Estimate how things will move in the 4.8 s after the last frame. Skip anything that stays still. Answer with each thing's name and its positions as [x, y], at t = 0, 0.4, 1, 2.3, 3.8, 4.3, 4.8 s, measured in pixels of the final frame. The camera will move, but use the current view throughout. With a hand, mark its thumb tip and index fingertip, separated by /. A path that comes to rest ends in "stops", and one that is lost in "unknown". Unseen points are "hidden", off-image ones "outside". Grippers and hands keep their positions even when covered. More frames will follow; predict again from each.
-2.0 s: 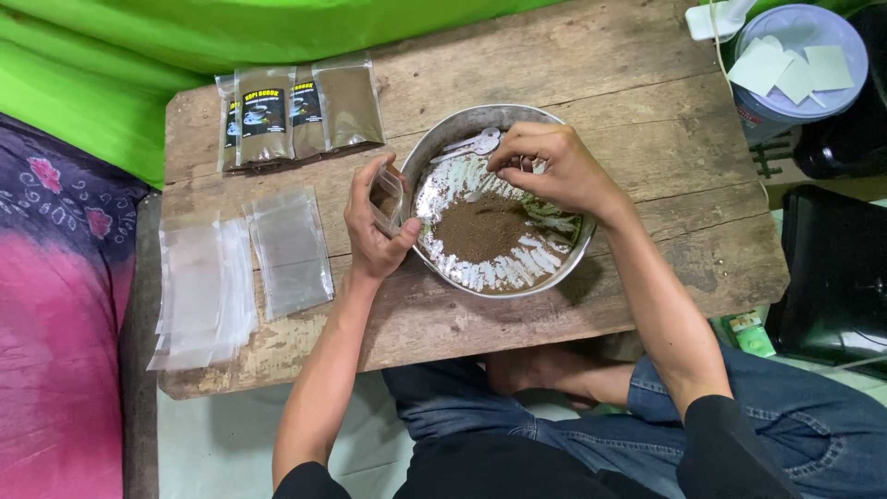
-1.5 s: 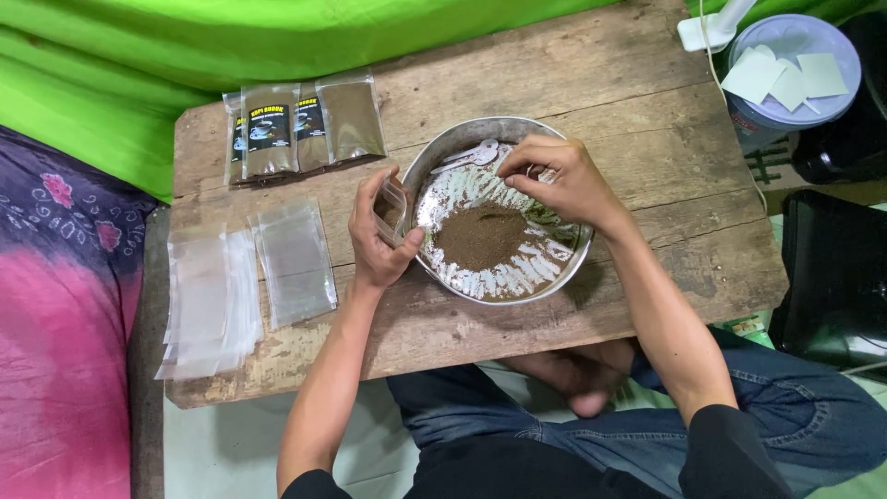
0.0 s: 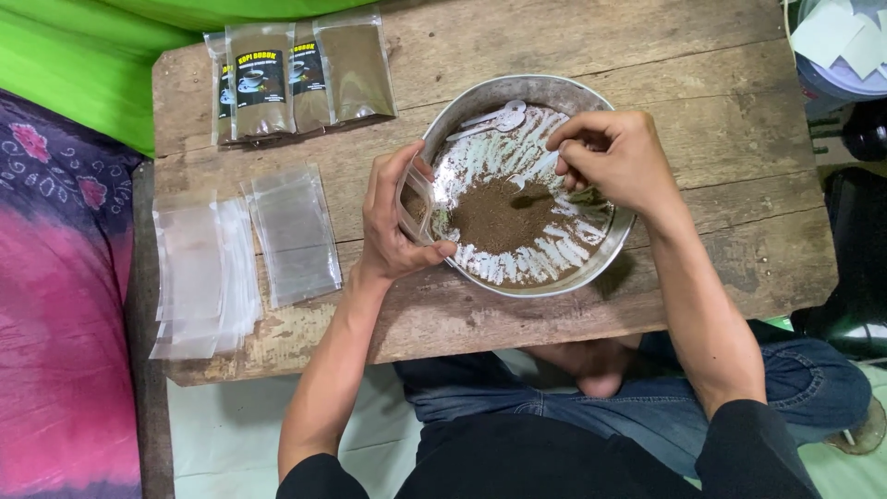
small white plastic spoon: [545, 189] [501, 164] [421, 207] [537, 172] [483, 160] [413, 196] [515, 164]
right hand: [571, 150]/[552, 148] [543, 134]/[531, 124] [466, 213]/[442, 215] [558, 144]/[541, 144] [535, 149]/[513, 138] [461, 202]/[432, 199] [555, 153]/[537, 149]

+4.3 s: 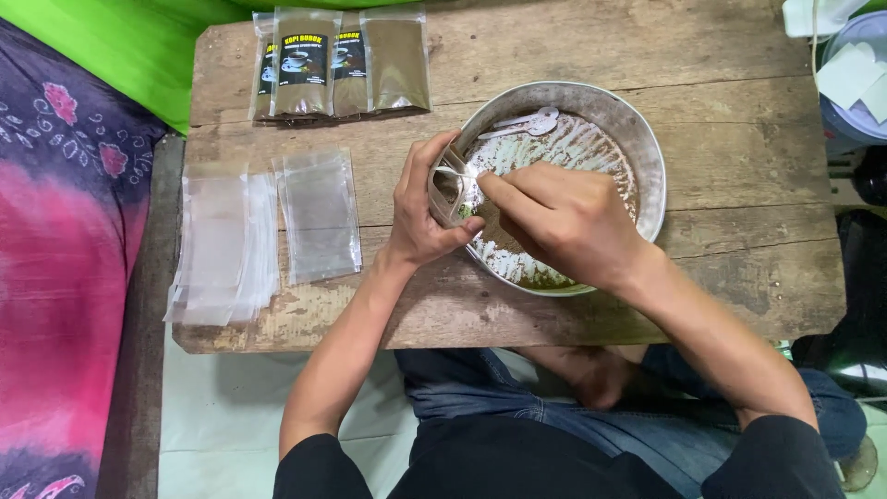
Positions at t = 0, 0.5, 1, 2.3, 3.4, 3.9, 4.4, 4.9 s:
small white plastic spoon: [460, 175] [554, 158] [572, 188] [463, 184] [557, 157] [585, 191] [580, 189] [572, 177]
right hand: [507, 186]/[479, 180] [595, 151]/[579, 146] [603, 183]/[588, 182] [512, 190]/[487, 191] [613, 159]/[590, 145] [614, 184]/[604, 182] [615, 180]/[601, 176] [621, 174]/[600, 163]

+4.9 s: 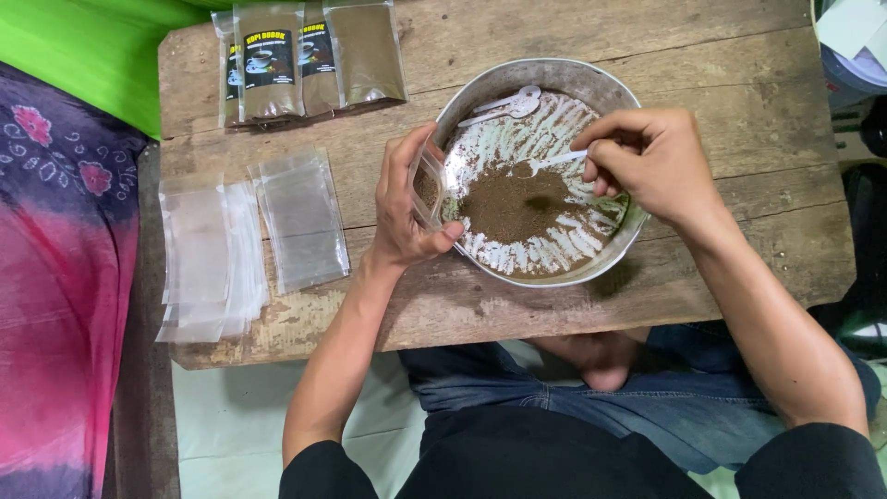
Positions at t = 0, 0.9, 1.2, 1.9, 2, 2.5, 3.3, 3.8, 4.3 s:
small white plastic spoon: [549, 161] [434, 181] [483, 149] [545, 167] [548, 166] [530, 148] [476, 149] [587, 150] [558, 171]
right hand: [600, 154]/[577, 145] [494, 186]/[464, 182] [538, 156]/[524, 148] [577, 153]/[563, 156] [580, 153]/[566, 157] [573, 129]/[553, 127] [531, 175]/[517, 151] [618, 145]/[604, 141] [594, 154]/[578, 154]

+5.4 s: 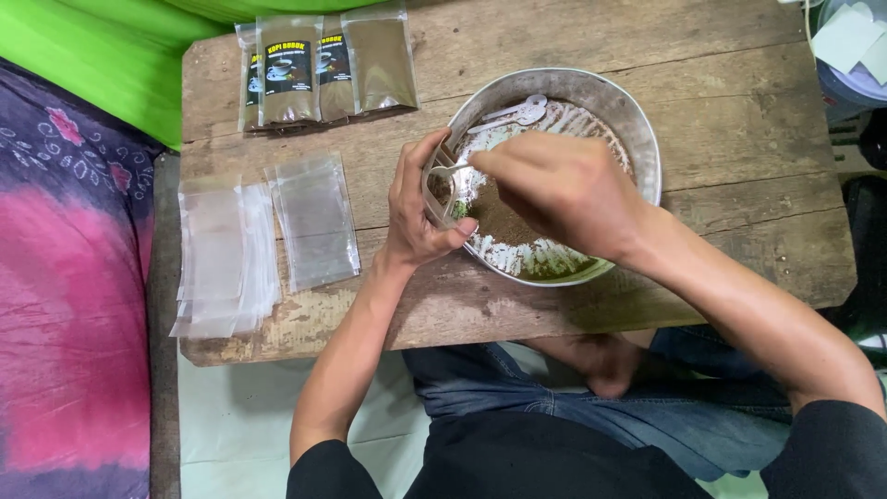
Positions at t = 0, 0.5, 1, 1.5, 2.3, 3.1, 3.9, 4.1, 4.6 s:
clear zip pouch of ground coffee: [442, 189] [432, 193] [405, 177] [412, 180] [420, 186] [427, 185] stops
small white plastic spoon: [453, 169] [534, 103] [561, 171] [555, 176] [554, 176] [557, 156] [439, 172] [425, 180] [575, 191]
left hand: [478, 224]/[448, 131] [474, 226]/[435, 130] [442, 211]/[404, 120] [449, 211]/[411, 124] [462, 220]/[423, 133] [465, 224]/[429, 130] [471, 226]/[433, 130] [471, 230]/[435, 131] [469, 218]/[431, 128]
right hand: [499, 172]/[474, 161] [590, 98]/[569, 99] [582, 151]/[577, 150] [579, 159]/[568, 158] [575, 161]/[562, 148] [587, 135]/[572, 127] [475, 171]/[461, 162] [458, 187]/[445, 188] [603, 179]/[592, 176]

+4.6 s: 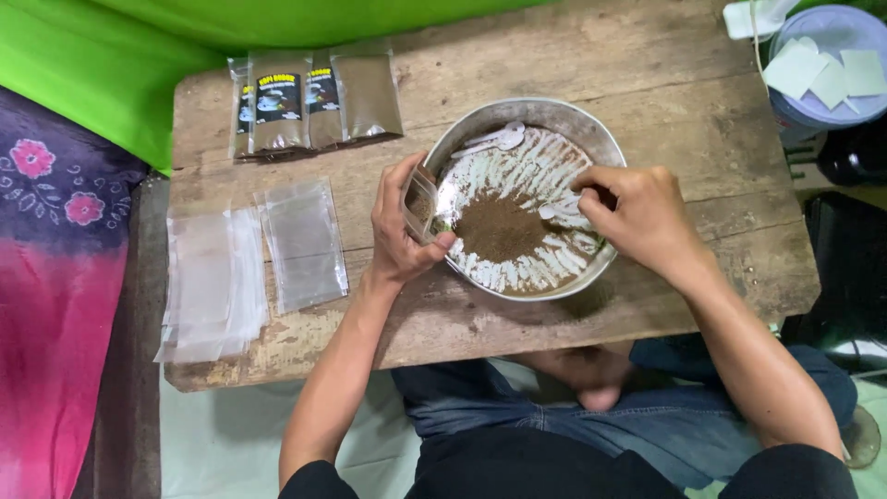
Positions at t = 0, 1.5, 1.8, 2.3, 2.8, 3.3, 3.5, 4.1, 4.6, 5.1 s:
clear zip pouch of ground coffee: [421, 205] [423, 209] [422, 208] [424, 205] [384, 207] [480, 203] [527, 108] [533, 66] [531, 56] [540, 63]
small white plastic spoon: [561, 207] [441, 189] [489, 164] [529, 218] [553, 224] stops
left hand: [461, 234]/[424, 149] [467, 242]/[426, 148] [466, 238]/[424, 148] [463, 237]/[422, 151] [408, 234]/[368, 132] [405, 141]/[530, 78] [512, 96]/outside [542, 138]/[529, 81] [518, 145]/[518, 42] [518, 142]/[525, 33]
right hand: [587, 195]/[577, 193] [486, 190]/[462, 180] [545, 159]/[522, 156] [552, 218]/[539, 212] [616, 186]/[599, 162] [512, 240]/[503, 206] [544, 169]/[551, 135] [547, 123]/[535, 73] [669, 81]/outside [667, 97]/outside

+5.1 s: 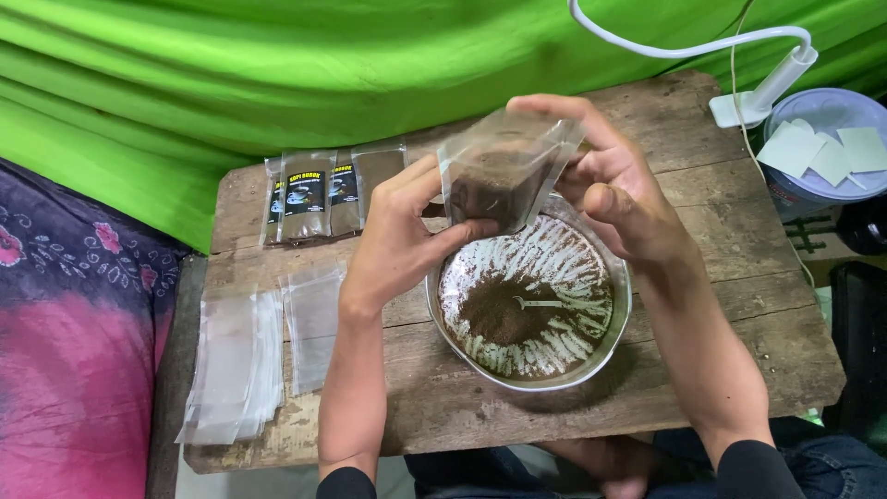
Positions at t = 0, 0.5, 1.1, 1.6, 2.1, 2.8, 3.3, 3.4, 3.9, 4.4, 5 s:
clear zip pouch of ground coffee: [502, 176] [503, 173] [462, 133] [477, 143] [474, 143] [489, 178] [497, 180] [499, 181] [497, 196] [507, 210] [507, 222]
left hand: [496, 235]/[493, 153] [501, 234]/[491, 151] [490, 193]/[471, 161] [499, 207]/[482, 169] [496, 205]/[478, 164] [499, 208]/[483, 155] [507, 227]/[491, 154] [506, 228]/[493, 152] [508, 208]/[494, 166] [516, 217]/[508, 176] [507, 194]/[501, 180]
right hand: [589, 209]/[524, 104] [589, 204]/[523, 103] [561, 177]/[576, 72] [573, 163]/[582, 71] [550, 167]/[543, 93] [491, 215]/[484, 153] [511, 207]/[508, 194] [517, 207]/[514, 186] [516, 215]/[508, 184] [536, 178]/[535, 172] [534, 186]/[533, 183]

